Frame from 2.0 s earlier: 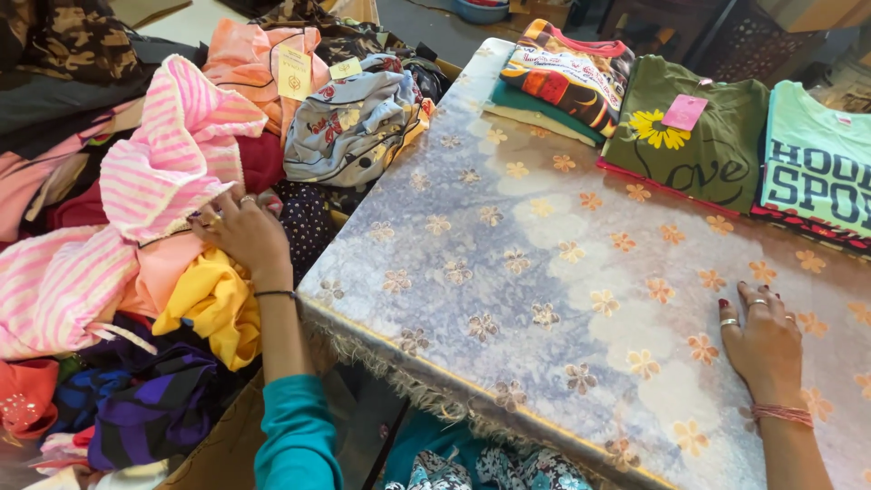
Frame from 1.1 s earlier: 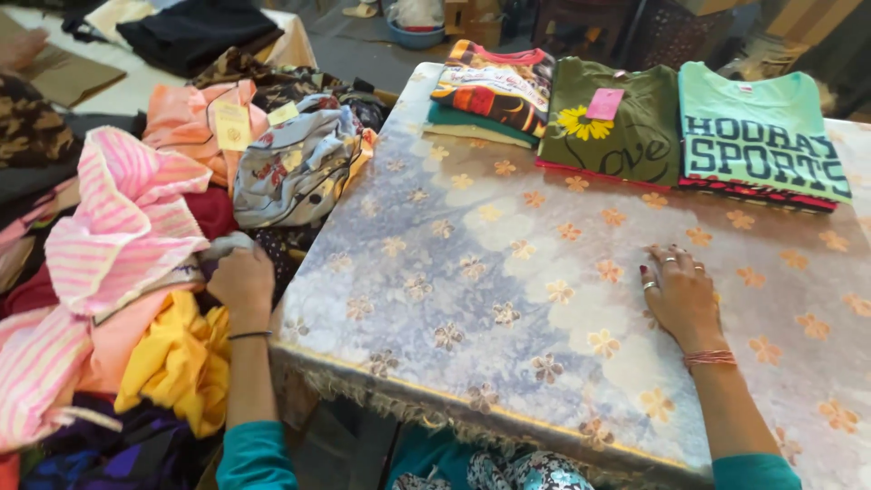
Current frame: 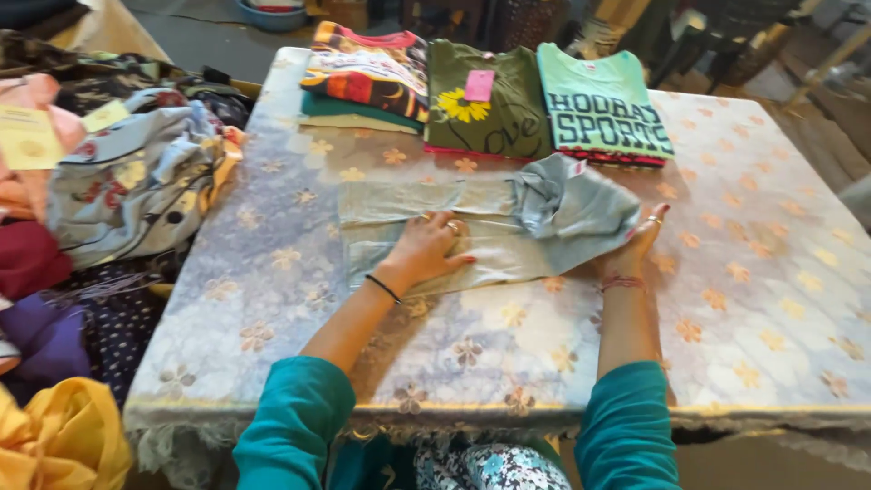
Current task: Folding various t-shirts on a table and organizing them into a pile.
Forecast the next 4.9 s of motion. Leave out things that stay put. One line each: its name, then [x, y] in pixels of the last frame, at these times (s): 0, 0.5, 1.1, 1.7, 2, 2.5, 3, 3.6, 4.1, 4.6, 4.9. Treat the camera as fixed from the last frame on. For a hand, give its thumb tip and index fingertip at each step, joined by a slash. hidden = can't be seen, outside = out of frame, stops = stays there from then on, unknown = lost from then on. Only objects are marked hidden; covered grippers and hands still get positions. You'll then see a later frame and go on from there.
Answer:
gray printed t-shirt: [487, 231] [473, 229] [479, 205] [468, 164] [454, 254] [454, 172] [437, 195] [458, 200] [476, 250] [545, 59] [478, 222]
left hand: [475, 265]/[464, 230] [460, 236]/[456, 228] [387, 200]/[381, 184] [307, 132]/[322, 123] [303, 151]/[322, 149] [297, 156]/[309, 137] [388, 225]/[376, 189] [428, 234]/[418, 216] [334, 175]/[348, 158] [345, 57]/[363, 32] [309, 262]/[306, 222]
right hand: [658, 203]/[632, 195] [485, 233]/[492, 212] [573, 215]/[571, 202] [620, 185]/[644, 178] [631, 208]/[622, 200] [664, 195]/[651, 189] [561, 199]/[578, 185] [623, 198]/[630, 200] [634, 289]/[632, 273] [759, 164]/[776, 152] [623, 308]/[626, 283]

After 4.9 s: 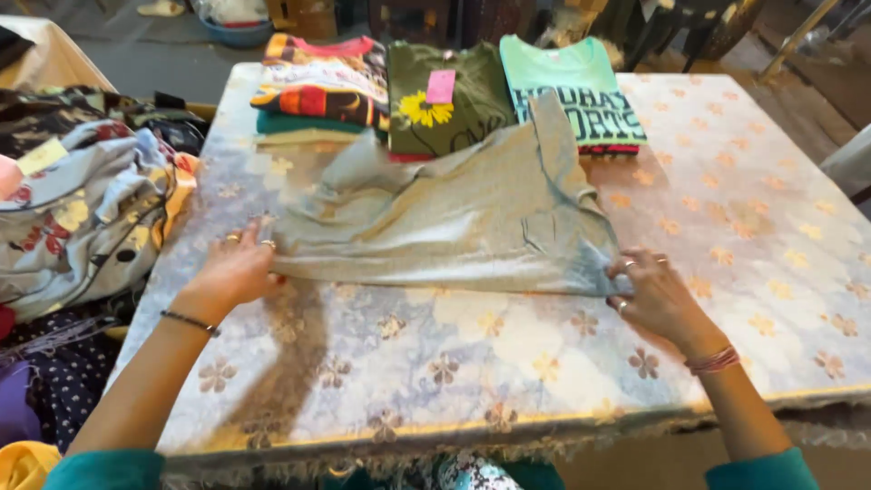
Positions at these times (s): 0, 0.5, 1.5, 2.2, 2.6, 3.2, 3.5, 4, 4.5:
gray printed t-shirt: [456, 225] [457, 227] [442, 284] [430, 285] [430, 287] [421, 311] [437, 268] stops
left hand: [287, 284]/[280, 243] [308, 281]/[331, 257] [351, 215]/[347, 205] [275, 185]/[276, 193] [286, 206]/[284, 210] [281, 252]/[289, 248] [324, 206]/[291, 163] [373, 219]/[348, 185] [345, 168]/[312, 143]
right hand: [614, 297]/[614, 271] [605, 300]/[604, 281] [549, 208]/[580, 193] [605, 192]/[602, 188] [612, 183]/[616, 188] [641, 201]/[631, 198] [628, 176]/[645, 155] [572, 204]/[579, 182] [530, 183]/[546, 170]

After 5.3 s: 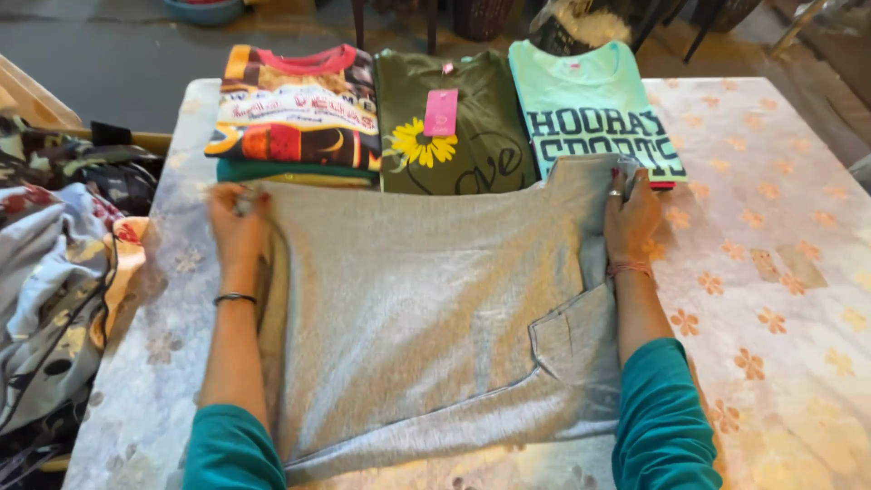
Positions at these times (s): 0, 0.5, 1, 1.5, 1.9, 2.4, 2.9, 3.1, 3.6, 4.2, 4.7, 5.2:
gray printed t-shirt: [429, 313] [422, 312] [428, 323] [427, 342] [430, 331] [432, 331] [431, 347] [411, 328] [430, 393] [440, 419] [439, 337] [426, 349]
left hand: [260, 199]/[237, 194] [227, 195]/[219, 192] [241, 200]/[219, 189] [422, 296]/[388, 244] [283, 305]/[232, 274] [250, 332]/[216, 347] [295, 318]/[261, 299] [454, 442]/[426, 391] outside/[330, 488] outside [194, 378]/[202, 378] [194, 422]/[197, 405]
right hand: [618, 177]/[628, 178] [617, 171]/[625, 179] [627, 164]/[634, 159] [478, 292]/[491, 252] [625, 293]/[652, 270] [632, 329]/[659, 346] [574, 355]/[590, 315] [603, 374]/[604, 339] outside outside [727, 337]/[690, 331] [723, 440]/[718, 419]

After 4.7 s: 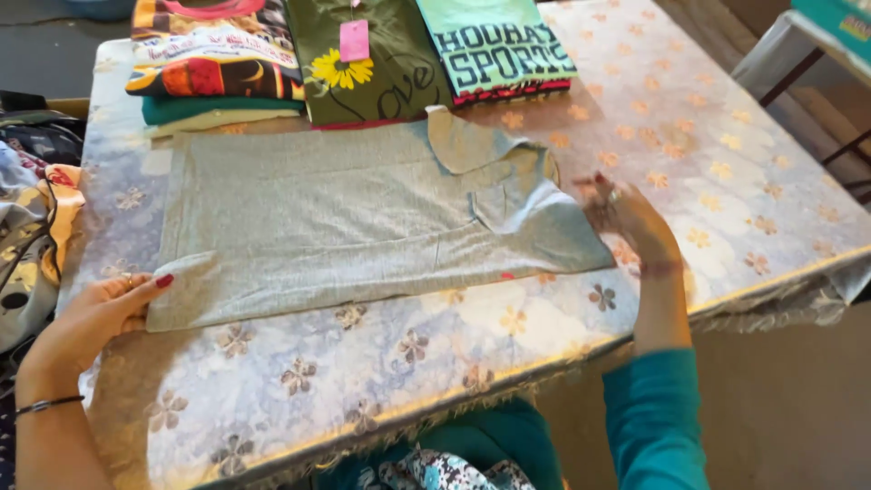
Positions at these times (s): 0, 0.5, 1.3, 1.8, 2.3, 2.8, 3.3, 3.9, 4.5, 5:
gray printed t-shirt: [374, 218] [365, 230] [363, 229] [372, 235] [376, 239] [378, 242] [371, 258] stops
left hand: [165, 281]/[172, 288] [171, 314]/[171, 307] [334, 306]/[311, 251] [236, 212]/[183, 185] [209, 175]/[195, 147] [166, 193]/[162, 184] [164, 254]/[162, 246] [201, 251]/[196, 241] [200, 256]/[193, 249] [178, 205]/[147, 202]
right hand: [596, 181]/[575, 189] [610, 269]/[606, 256] [513, 261]/[522, 210] [514, 203]/[532, 178] [452, 154]/[456, 147] [533, 120]/[525, 117] [534, 163]/[542, 176] [530, 168]/[527, 174] [544, 187]/[545, 184] [541, 166]/[550, 167]

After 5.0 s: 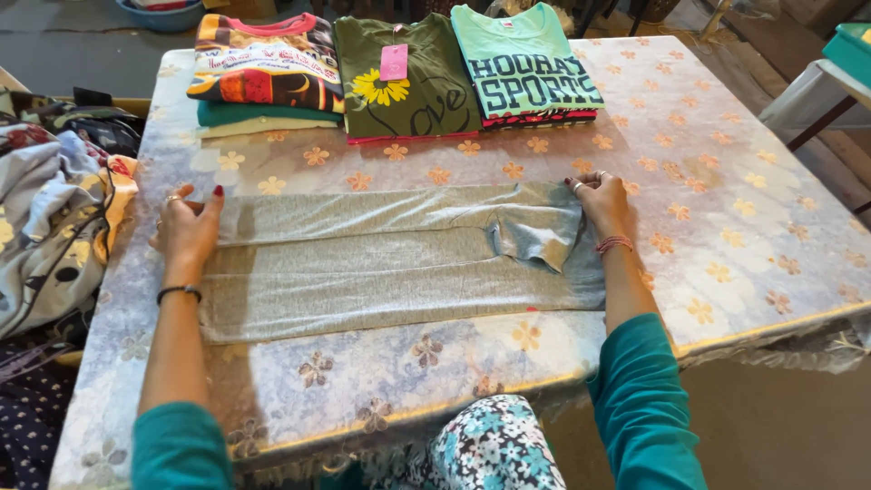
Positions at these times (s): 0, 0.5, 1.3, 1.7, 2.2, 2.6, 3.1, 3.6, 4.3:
left hand: [219, 193]/[191, 188] [212, 181]/[206, 184] [357, 206]/[322, 171] [519, 242]/[515, 215] [520, 270]/[511, 245] [563, 245]/[547, 196] [571, 211]/[525, 177] [556, 232]/[554, 209] [551, 264]/[551, 243]
right hand: [571, 180]/[580, 182] [580, 167]/[587, 165] [538, 265]/[534, 220] [561, 219]/[553, 208] [586, 193]/[583, 205] [580, 175]/[584, 176] [568, 189]/[560, 175] [578, 184]/[572, 178] [566, 178]/[574, 190]

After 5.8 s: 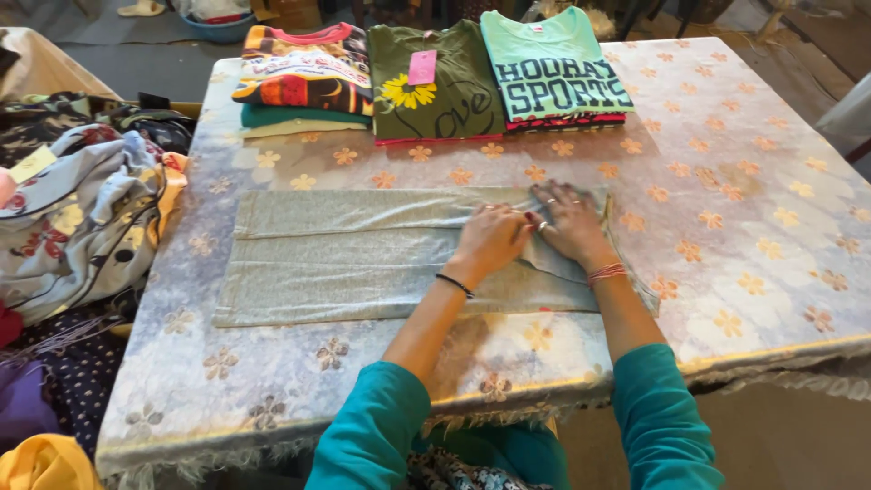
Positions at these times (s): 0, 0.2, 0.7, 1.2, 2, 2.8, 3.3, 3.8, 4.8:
gray printed t-shirt: [422, 255] [430, 255] [418, 260] [407, 256] [416, 259] [419, 256] [415, 254] [417, 253] [465, 255]
left hand: [532, 233]/[520, 230] [463, 219]/[448, 194] [382, 228]/[368, 196] [297, 207]/[266, 183] [289, 210]/[256, 190] [290, 207]/[260, 188] [248, 193]/[221, 188] [244, 201]/[230, 214] [362, 169]/[346, 169]
right hand: [533, 214]/[540, 185] [567, 211]/[575, 186] [516, 215]/[525, 193] [539, 198]/[567, 171] [602, 190]/[605, 193] [625, 167]/[618, 167] [504, 212]/[527, 178] [529, 200]/[560, 172] [540, 194]/[556, 175]

